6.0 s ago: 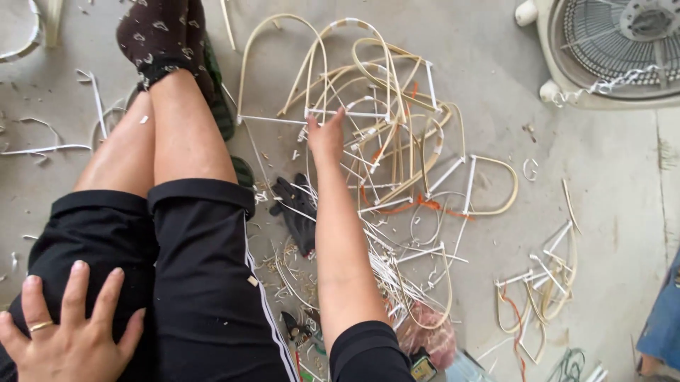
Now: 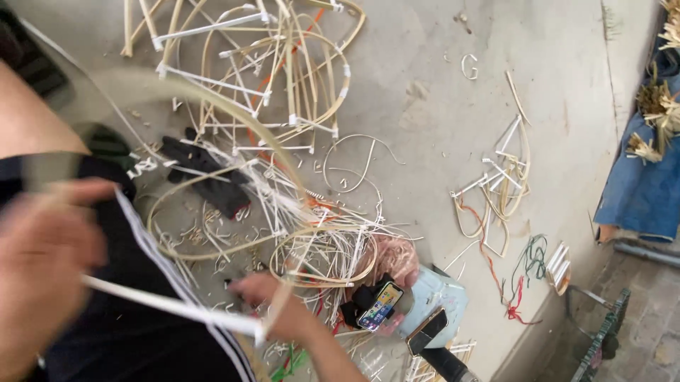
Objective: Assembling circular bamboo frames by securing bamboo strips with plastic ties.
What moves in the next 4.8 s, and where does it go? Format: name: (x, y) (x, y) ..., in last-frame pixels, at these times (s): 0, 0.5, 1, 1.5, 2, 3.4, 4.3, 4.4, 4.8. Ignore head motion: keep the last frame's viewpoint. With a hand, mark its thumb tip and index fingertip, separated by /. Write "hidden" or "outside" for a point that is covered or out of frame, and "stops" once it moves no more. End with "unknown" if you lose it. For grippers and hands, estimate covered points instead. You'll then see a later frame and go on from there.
arched bamboo frame with white crossbar: (170, 196) (102, 203) outside (133, 375) outside (96, 379) (107, 339) (107, 337) (99, 330)
arched bamboo frame with white crossbar: (212, 215) (230, 190) (357, 236) (208, 264) (235, 256) outside (110, 340) (110, 338) (102, 332)
right hand: (237, 325)/(235, 286) (246, 234)/(246, 227) (397, 339)/(396, 314) (217, 346)/(204, 324) (191, 326)/(178, 309) outside outside/(155, 359) outside/(154, 356) (161, 381)/(154, 346)

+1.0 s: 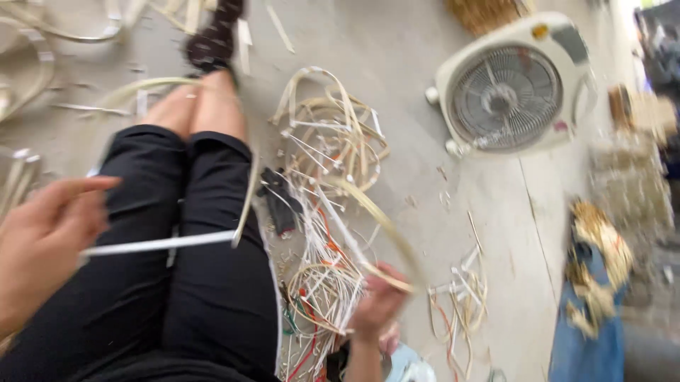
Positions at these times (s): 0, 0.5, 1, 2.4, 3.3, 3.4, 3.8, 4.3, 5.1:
arched bamboo frame with white crossbar: (170, 164) (212, 267) (257, 310) (157, 284) (154, 277) (155, 276) (154, 268) (155, 268) (163, 259)
arched bamboo frame with white crossbar: (361, 233) (263, 233) (274, 239) (143, 284) (156, 279) (156, 278) (155, 269) (157, 269) (165, 260)
left hand: (105, 194)/(120, 181) (195, 282)/(214, 263) (237, 366)/(234, 317) (71, 283)/(69, 270) (74, 303)/(66, 287) (75, 301)/(67, 289) (79, 296)/(70, 286) (81, 297)/(71, 285) (77, 297)/(72, 264)
right hand: (383, 280)/(383, 270) (285, 245)/(279, 235) (267, 239)/(257, 233) (197, 283)/(181, 260) (220, 291)/(225, 266) (220, 289)/(224, 264) (221, 284)/(225, 260) (221, 283)/(225, 257) (225, 285)/(224, 271)

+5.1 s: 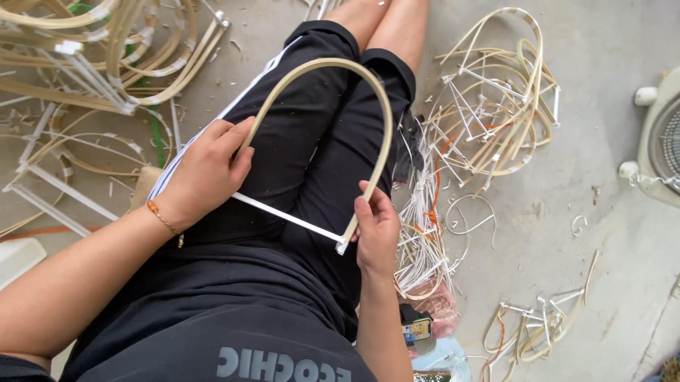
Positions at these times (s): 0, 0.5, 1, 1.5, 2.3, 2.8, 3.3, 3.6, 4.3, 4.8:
arched bamboo frame with white crossbar: (316, 149) (326, 136) (363, 126) (349, 131) (358, 126) stops
arched bamboo frame with white crossbar: (316, 151) (326, 136) (365, 123) (351, 127) (359, 123) stops
white plastic binding strip: hidden hidden hidden hidden hidden hidden (426, 206) (442, 240) (428, 157) (425, 141)
left hand: (249, 151)/(254, 119) (254, 148)/(259, 142) (305, 114)/(307, 94) (290, 116)/(293, 94) unknown
right hand: (357, 199)/(357, 185) (374, 201)/(382, 183) (386, 175)/(396, 165) (372, 177)/(383, 164) (451, 209)/(454, 205) (413, 207)/(414, 204) (427, 218)/(425, 219) (456, 249)/(459, 244) (350, 264)/(350, 258) (354, 254)/(361, 245)

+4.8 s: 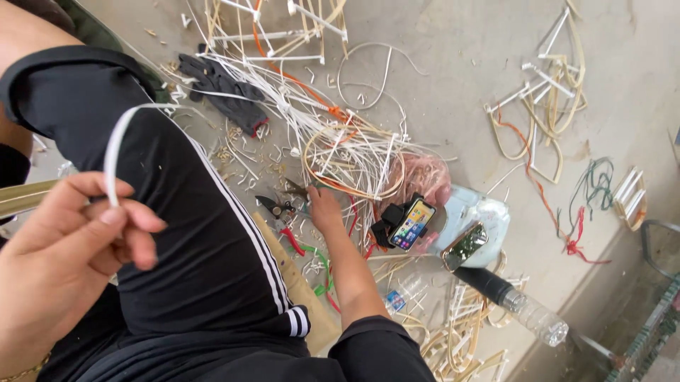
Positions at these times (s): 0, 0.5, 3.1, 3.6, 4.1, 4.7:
arched bamboo frame with white crossbar: (23, 198) (23, 198) (23, 198) (23, 198) (64, 192) (114, 187)
arched bamboo frame with white crossbar: (23, 193) (23, 193) (23, 193) (23, 193) (63, 184) (112, 182)
white plastic binding strip: (127, 115) (153, 161) (102, 131) (52, 354) (67, 297) outside
left hand: (102, 204)/(118, 199) (124, 232)/(139, 225) (107, 236)/(97, 237) outside outside outside
right hand: (312, 204)/(311, 191) (321, 202)/(317, 184) (186, 204)/(174, 199) (123, 313)/(122, 310) (356, 269)/(320, 264) (34, 331)/(11, 369)

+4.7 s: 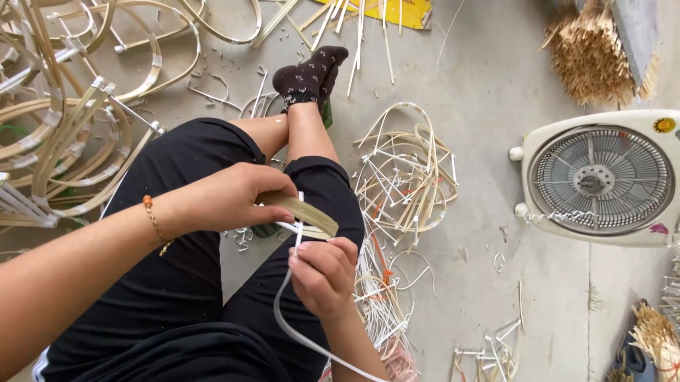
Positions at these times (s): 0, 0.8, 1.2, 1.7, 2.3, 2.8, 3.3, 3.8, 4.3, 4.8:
white plastic binding strip: (283, 316) (279, 314) (280, 313) (378, 185) (362, 157) (345, 153) (351, 172) (345, 177) (342, 160) (338, 156)
left hand: (289, 223)/(293, 199) (286, 221)/(294, 196) (288, 220)/(301, 196) (290, 221)/(304, 210) (290, 218)/(293, 193) (289, 227)/(295, 214) (288, 230)/(295, 218) (290, 228)/(296, 217) (288, 227)/(290, 210) (290, 229)/(295, 217)
right hand: (291, 252)/(298, 261) (286, 246)/(285, 256) (288, 248)/(288, 257) (326, 182)/(324, 184) (319, 177)/(316, 185) (313, 170)/(312, 179) (319, 182)/(316, 189) (318, 186)/(316, 191) (312, 171)/(315, 183) (312, 168)/(315, 181)

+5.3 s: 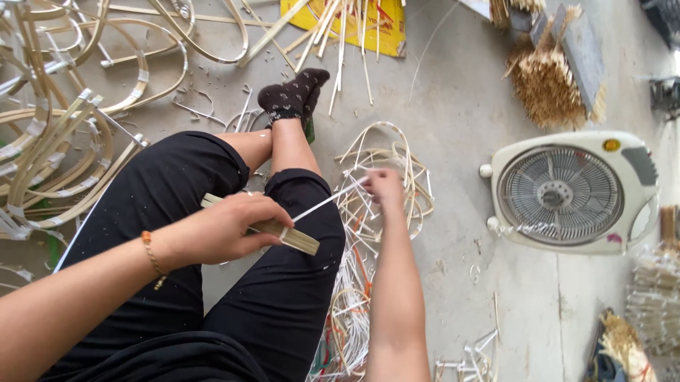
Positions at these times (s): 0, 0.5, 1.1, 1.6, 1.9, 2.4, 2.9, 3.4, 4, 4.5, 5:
white plastic binding strip: (335, 197) (284, 186) (253, 217) (321, 193) (293, 178) (341, 274) (313, 175) (319, 263) (269, 225) (272, 307) (308, 175)
right hand: (358, 174)/(356, 176) (275, 243)/(267, 241) (308, 205)/(305, 215) (334, 175)/(332, 183) (293, 248)/(287, 246) (307, 201)/(306, 206) (320, 216)/(319, 218) (298, 217)/(303, 219) (295, 240)/(294, 236) (270, 264)/(277, 265) (290, 196)/(290, 203)

